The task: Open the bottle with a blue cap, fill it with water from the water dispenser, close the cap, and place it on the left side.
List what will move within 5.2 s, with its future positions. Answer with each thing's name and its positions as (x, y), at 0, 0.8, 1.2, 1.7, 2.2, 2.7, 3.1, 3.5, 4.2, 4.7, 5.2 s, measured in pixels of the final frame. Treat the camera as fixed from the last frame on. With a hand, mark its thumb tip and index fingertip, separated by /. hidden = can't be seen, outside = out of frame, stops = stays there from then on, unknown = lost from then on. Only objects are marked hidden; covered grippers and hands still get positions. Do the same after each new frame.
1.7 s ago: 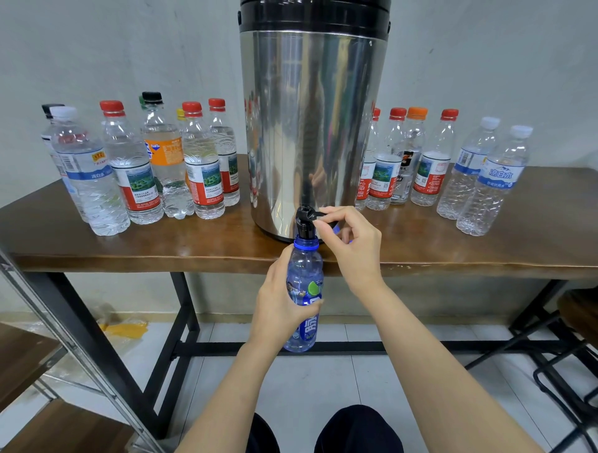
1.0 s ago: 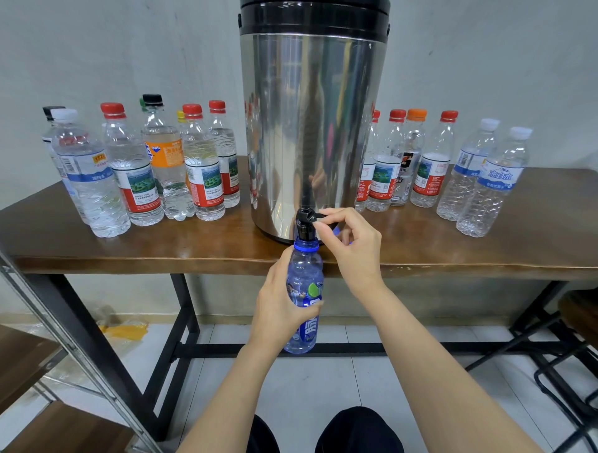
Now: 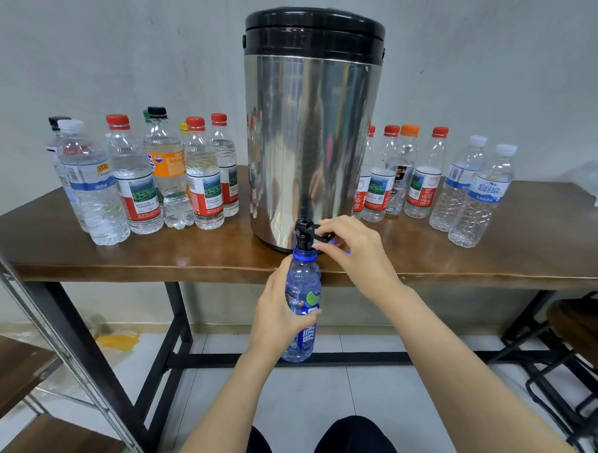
blue-labelled plastic bottle: (303, 308) (301, 307) (301, 308) (304, 321) (277, 316) (224, 319) (209, 323) (197, 318) (165, 270) (148, 209) (143, 197)
blue bottle cap: hidden (352, 259) (352, 259) (352, 265) (307, 233) (225, 248) (201, 257) (188, 253) (146, 204) (133, 150) (130, 143)
black dispenser tap lever: (322, 233) (301, 206) stops
left hand: (321, 311)/(292, 257) (320, 312)/(294, 257) (319, 313)/(295, 258) (323, 328)/(295, 271) (300, 327)/(261, 262) (249, 329)/(209, 266) (233, 332)/(192, 272) (222, 325)/(177, 266) (189, 274)/(132, 224) (172, 208)/(108, 168) (163, 201)/(112, 168)
right hand: (317, 244)/(319, 232) (288, 204)/(288, 205) (305, 216)/(310, 213) (345, 271)/(339, 256) (307, 245)/(290, 219) (237, 252)/(210, 235) (174, 259)/(210, 249) (166, 249)/(177, 220) (168, 206)/(172, 185) (198, 235)/(206, 224) (202, 242)/(204, 241)

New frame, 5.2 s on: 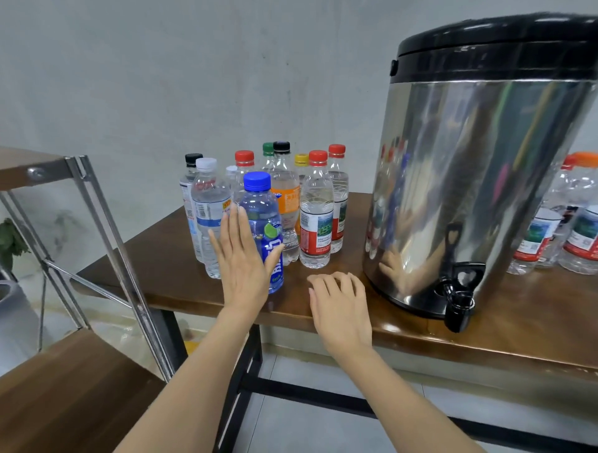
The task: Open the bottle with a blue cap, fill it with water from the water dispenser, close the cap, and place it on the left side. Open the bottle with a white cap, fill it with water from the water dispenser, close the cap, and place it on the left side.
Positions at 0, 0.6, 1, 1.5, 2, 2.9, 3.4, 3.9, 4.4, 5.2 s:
clear bottle with pale blue label: outside outside outside outside outside outside (531, 405) (454, 395) (435, 403) (463, 411)
white bottle cap: outside outside outside outside outside outside (560, 312) (443, 328) (445, 332) (369, 302)
left hand: (281, 241)/(238, 206) (290, 273)/(268, 253) (407, 334)/(409, 311) (597, 326)/(571, 307) (596, 329)/(550, 320) outside (567, 322)/(559, 275) (467, 327)/(463, 305) (446, 320)/(450, 297) (375, 296)/(369, 286)
right hand: (315, 289)/(313, 284) (313, 293)/(313, 278) (452, 323)/(441, 294) outside outside outside (488, 404)/(539, 327) (418, 403)/(462, 331) (404, 404)/(445, 337) (436, 404)/(479, 357)

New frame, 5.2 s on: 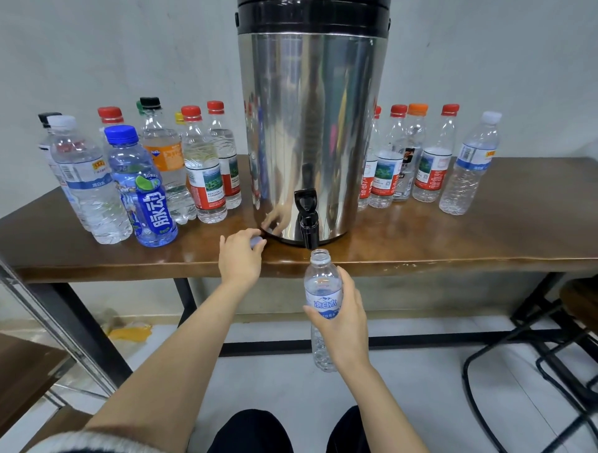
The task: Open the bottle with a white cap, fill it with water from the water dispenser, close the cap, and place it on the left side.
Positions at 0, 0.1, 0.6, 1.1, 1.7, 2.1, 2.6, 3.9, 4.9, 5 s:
clear bottle with pale blue label: (324, 308) (322, 305) (313, 300) (314, 300) (314, 299) (315, 300) (313, 301) stops
black dispenser tap lever: (306, 201) (306, 201) (306, 201) (306, 204) (293, 226) (294, 221) (294, 221) (294, 221) (288, 224) (288, 224)
left hand: (261, 237)/(257, 229) (261, 237)/(256, 227) (313, 206)/(306, 168) (306, 209)/(308, 195) (309, 230)/(302, 230) (285, 225)/(294, 223) (285, 226)/(294, 225) (283, 227)/(291, 222) (322, 352)/(308, 313) (322, 353)/(310, 311)
right hand: (304, 307)/(335, 268) (305, 305)/(334, 265) (293, 288)/(322, 256) (294, 288)/(322, 256) (295, 289)/(322, 256) (296, 291)/(323, 257) (294, 291)/(323, 258) (288, 291)/(318, 256) (288, 290)/(317, 255) (286, 296)/(319, 254)

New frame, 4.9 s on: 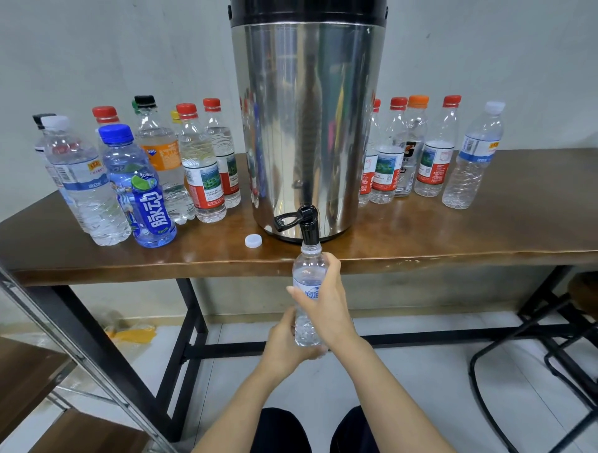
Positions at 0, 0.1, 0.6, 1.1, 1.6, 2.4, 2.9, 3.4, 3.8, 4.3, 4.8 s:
left hand: (325, 351)/(310, 312) (325, 352)/(312, 310) (295, 321)/(284, 294) (297, 219)/(300, 205) (296, 222)/(296, 211) (292, 222)/(297, 211) (292, 219)/(299, 211) (287, 222)/(296, 216) stops
right hand: (288, 289)/(318, 253) (287, 295)/(320, 251) (289, 297)/(320, 249) (291, 286)/(329, 247) (293, 284)/(321, 259) (293, 288)/(323, 253) stops

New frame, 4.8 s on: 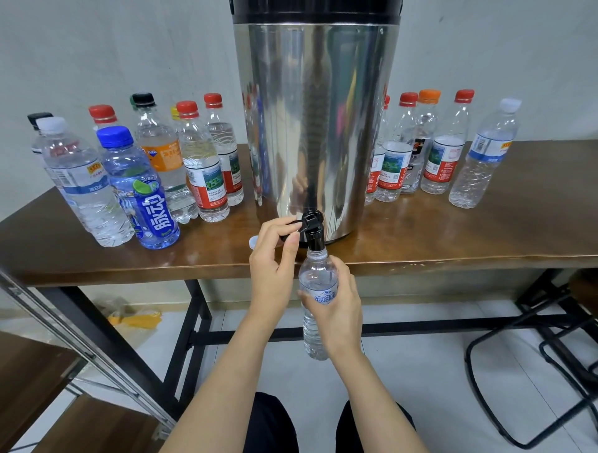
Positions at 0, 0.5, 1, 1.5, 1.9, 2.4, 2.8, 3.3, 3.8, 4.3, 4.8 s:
black dispenser tap lever: (296, 226) (296, 226) (296, 226) (295, 227) (295, 226) (296, 228) (296, 230) (301, 224) (313, 207) stops
left hand: (292, 231)/(301, 225) (292, 231)/(301, 224) (293, 232)/(302, 224) (293, 232)/(301, 224) (292, 232)/(300, 225) (296, 233)/(301, 226) (298, 240)/(301, 221) (293, 239)/(302, 222) (325, 207)/(329, 209) (243, 192)/(258, 189) (264, 242)/(261, 229)
right hand: (297, 289)/(328, 256) (298, 289)/(328, 256) (297, 290)/(327, 256) (297, 289)/(327, 256) (298, 290)/(327, 256) (297, 289)/(326, 256) (297, 290)/(326, 256) (297, 291)/(326, 256) (297, 291)/(326, 256) (296, 292)/(326, 256) (295, 303)/(321, 267)

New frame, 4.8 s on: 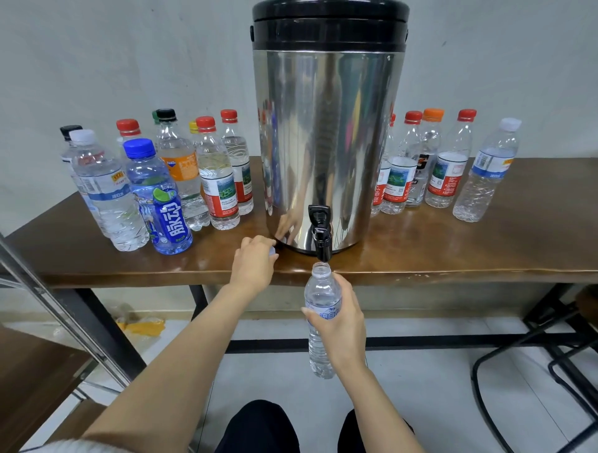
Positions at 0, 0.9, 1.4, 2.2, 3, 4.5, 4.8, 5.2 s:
clear bottle with pale blue label: (323, 319) (272, 307) (260, 298) (212, 242) (205, 201) (205, 201) (205, 201) hidden
white bottle cap: (271, 251) (259, 246) (247, 237) (198, 178) (186, 141) (186, 141) hidden hidden
left hand: (273, 250)/(270, 237) (266, 247)/(272, 229) (242, 231)/(256, 206) (187, 170)/(183, 143) (156, 222)/(137, 212) (403, 234)/(410, 215) (443, 229)/(445, 212) (434, 219)/(429, 212)
right hand: (302, 310)/(328, 275) (245, 304)/(274, 251) (231, 295)/(261, 241) (188, 242)/(207, 183) (206, 251)/(223, 207) (424, 228)/(422, 212) (466, 218)/(466, 202) (470, 201)/(489, 174)

